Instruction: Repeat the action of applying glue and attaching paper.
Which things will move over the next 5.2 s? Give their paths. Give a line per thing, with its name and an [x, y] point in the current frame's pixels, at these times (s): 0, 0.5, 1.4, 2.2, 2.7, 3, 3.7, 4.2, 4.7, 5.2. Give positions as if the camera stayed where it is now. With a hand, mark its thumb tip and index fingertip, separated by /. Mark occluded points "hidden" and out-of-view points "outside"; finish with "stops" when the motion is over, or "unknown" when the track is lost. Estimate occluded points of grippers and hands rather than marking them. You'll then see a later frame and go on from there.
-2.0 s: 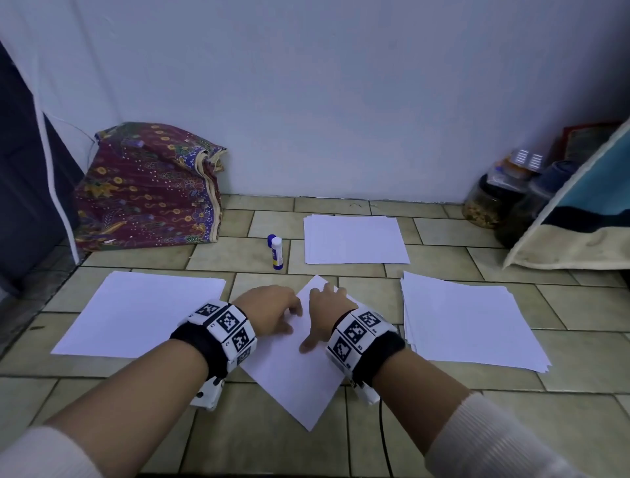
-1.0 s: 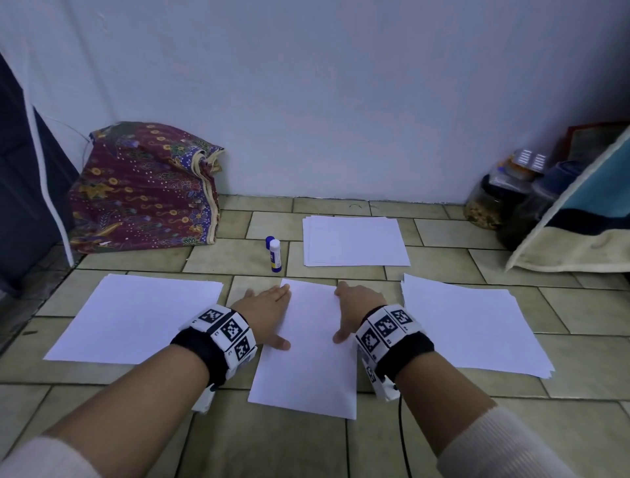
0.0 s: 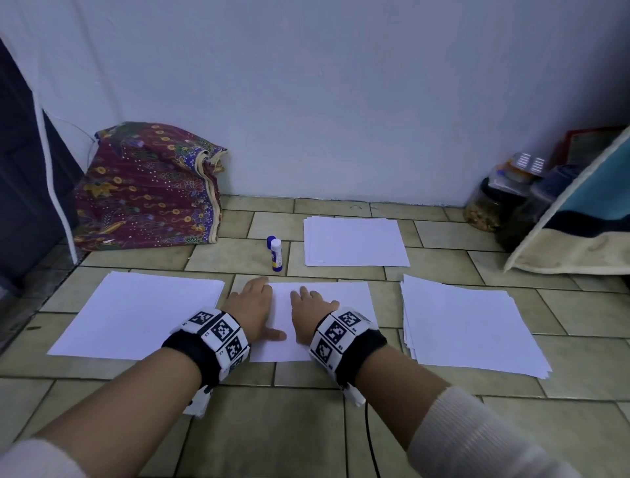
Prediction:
white paper sheet: [315, 320] [313, 319] [300, 351] [323, 350] [324, 352] [318, 339] [316, 322] [316, 319] [323, 312] [355, 256]
left hand: [285, 333]/[268, 290] [282, 332]/[265, 285] [312, 341]/[315, 311] [294, 331]/[279, 289] [296, 325]/[278, 289] [280, 340]/[281, 294] [280, 356]/[274, 285] [280, 356]/[272, 284] [284, 354]/[276, 284] [290, 349]/[276, 282]
right hand: [299, 328]/[297, 291] [307, 331]/[300, 282] [325, 321]/[321, 298] [311, 321]/[302, 289] [324, 332]/[340, 290] [314, 328]/[313, 311] [355, 344]/[367, 283] [352, 316]/[363, 272] [368, 329]/[356, 306] [401, 274]/[387, 250]

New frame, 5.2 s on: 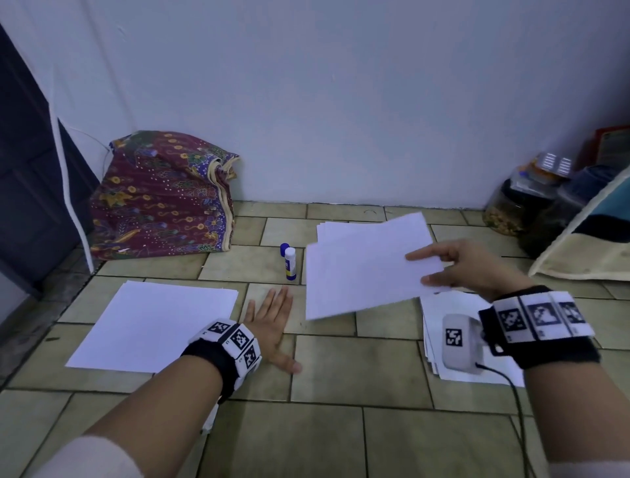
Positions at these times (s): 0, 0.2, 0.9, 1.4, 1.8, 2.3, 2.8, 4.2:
white paper sheet: [372, 266] [392, 228] [367, 246] [367, 247] [372, 247] stops
white paper sheet: [156, 325] [156, 325] [156, 325] [156, 325] [156, 325] [156, 325] [159, 328] [294, 341]
right hand: [422, 285]/[407, 260] [433, 252]/[425, 229] [409, 254]/[397, 242] [400, 247]/[398, 241] [395, 326]/[424, 282] [413, 372]/[432, 303] [411, 386]/[430, 305] [404, 391]/[427, 302]

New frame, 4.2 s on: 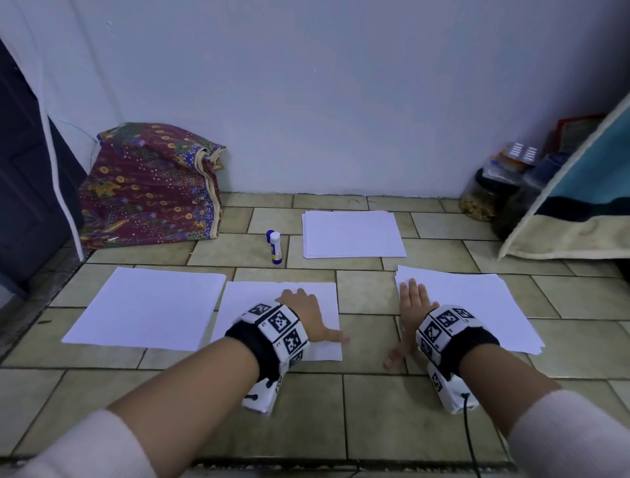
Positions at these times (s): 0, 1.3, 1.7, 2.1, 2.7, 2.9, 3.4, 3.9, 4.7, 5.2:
white paper sheet: [280, 318] [283, 318] [288, 312] [310, 326] [311, 327] [310, 327] [310, 325] [312, 324] [318, 325] [319, 325]
glue stick: [276, 247] [279, 247] [328, 246] [340, 253] [304, 253] [309, 255] [349, 271] [370, 263] [329, 256] [344, 279]
left hand: [345, 337]/[309, 306] [298, 353]/[301, 293] [306, 345]/[305, 286] [318, 320]/[304, 278] [313, 321]/[301, 272] [313, 322]/[302, 267] [315, 323]/[301, 268] [316, 324]/[333, 270] [321, 327]/[322, 280] [322, 328]/[322, 279]
right hand: [383, 362]/[405, 282] [279, 247]/[290, 250] [329, 253]/[329, 250] [335, 261]/[336, 252] [313, 249]/[302, 249] [316, 253]/[308, 253] [353, 269]/[346, 267] [368, 273]/[370, 258] [329, 259]/[329, 252] [341, 288]/[342, 276]

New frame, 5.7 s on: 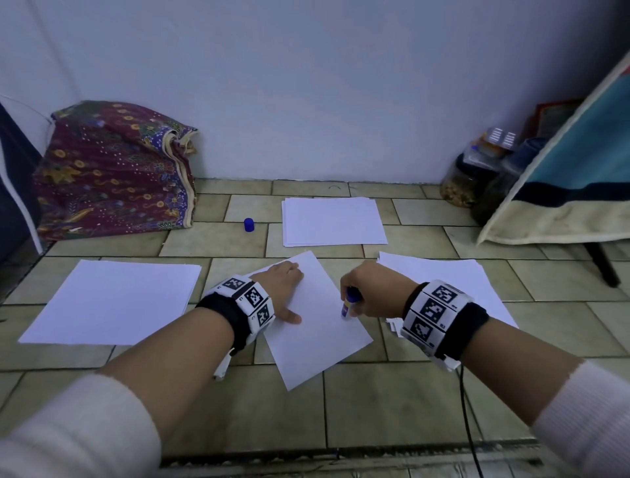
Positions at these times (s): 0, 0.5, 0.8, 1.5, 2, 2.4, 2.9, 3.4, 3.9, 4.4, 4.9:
white paper sheet: [300, 313] [292, 314] [295, 309] [288, 309] [287, 309] [289, 308] [289, 309] [284, 312] [302, 321] stops
glue stick: [349, 304] [372, 290] [359, 275] [321, 244] [327, 259] [332, 248] [331, 267] [357, 292] [334, 250] [306, 251] [328, 284]
left hand: [302, 318]/[301, 268] [298, 316]/[273, 270] [302, 312]/[322, 283] [301, 315]/[304, 268] [300, 315]/[303, 267] [299, 317]/[306, 273] [298, 317]/[307, 271] [301, 318]/[292, 274] [297, 313]/[298, 275] [297, 313]/[289, 272] [297, 312]/[291, 269]
right hand: [347, 309]/[344, 297] [365, 295]/[381, 293] [356, 280]/[364, 274] [320, 250]/[321, 239] [328, 261]/[326, 253] [330, 252]/[330, 243] [332, 272]/[330, 263] [357, 296]/[355, 288] [327, 256]/[331, 244] [303, 258]/[307, 249] [329, 284]/[325, 279]

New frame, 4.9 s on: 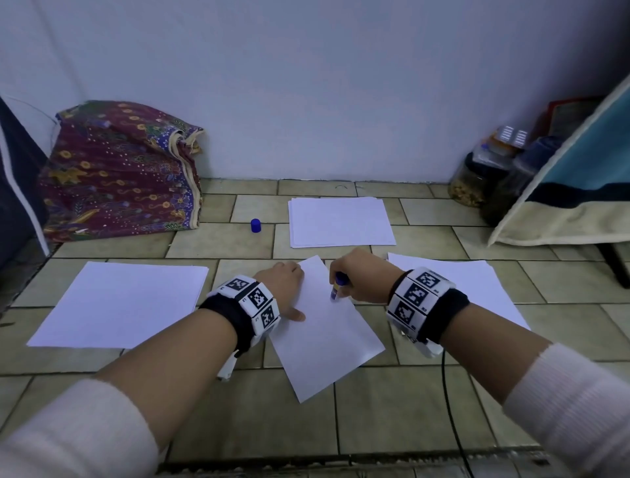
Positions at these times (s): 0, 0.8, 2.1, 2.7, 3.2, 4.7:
white paper sheet: [311, 322] [316, 314] [317, 306] [327, 305] stops
white paper sheet: [467, 289] [467, 289] [467, 289] [467, 289] [451, 292] [343, 298]
glue stick: [338, 287] [381, 253] [267, 237] stops
left hand: [306, 315]/[299, 270] [283, 311]/[285, 277] [270, 325]/[273, 277] [269, 332]/[272, 277] [276, 334]/[276, 277] [280, 337]/[274, 279]
right hand: [339, 286]/[334, 281] [379, 258]/[387, 250] [268, 244]/[273, 230] [376, 284]/[387, 251] [410, 315]/[418, 267] [287, 292]/[312, 277]

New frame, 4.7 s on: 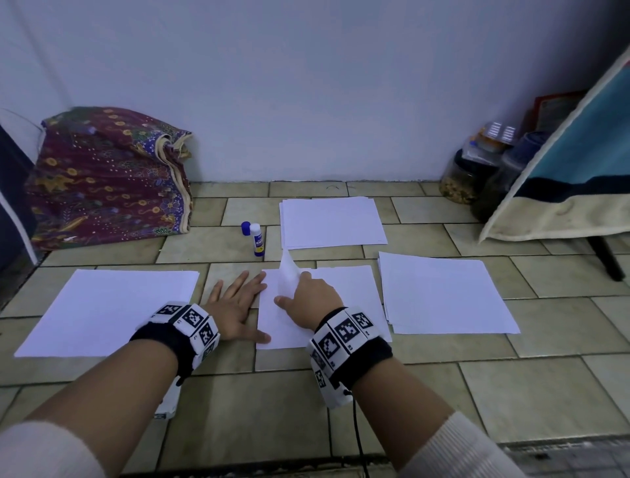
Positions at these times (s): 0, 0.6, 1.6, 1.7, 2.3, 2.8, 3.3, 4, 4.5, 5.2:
white paper sheet: [330, 299] [325, 300] [321, 303] [320, 303] [321, 303] [320, 304] [318, 305] [312, 307] [307, 306] [298, 324]
left hand: [272, 339]/[266, 281] [272, 342]/[266, 282] [270, 340]/[266, 277] [270, 341]/[267, 280] [270, 340]/[266, 280] [270, 340]/[264, 275] [275, 346]/[258, 273] [267, 347]/[263, 276] [266, 349]/[260, 277] [290, 325]/[284, 304]
right hand: [278, 294]/[304, 279] [273, 308]/[296, 277] [276, 313]/[295, 291] [277, 311]/[296, 292] [280, 315]/[293, 300] [274, 320]/[290, 282] [278, 322]/[289, 296] [280, 332]/[286, 293] [313, 327]/[331, 268] [314, 315]/[316, 297]

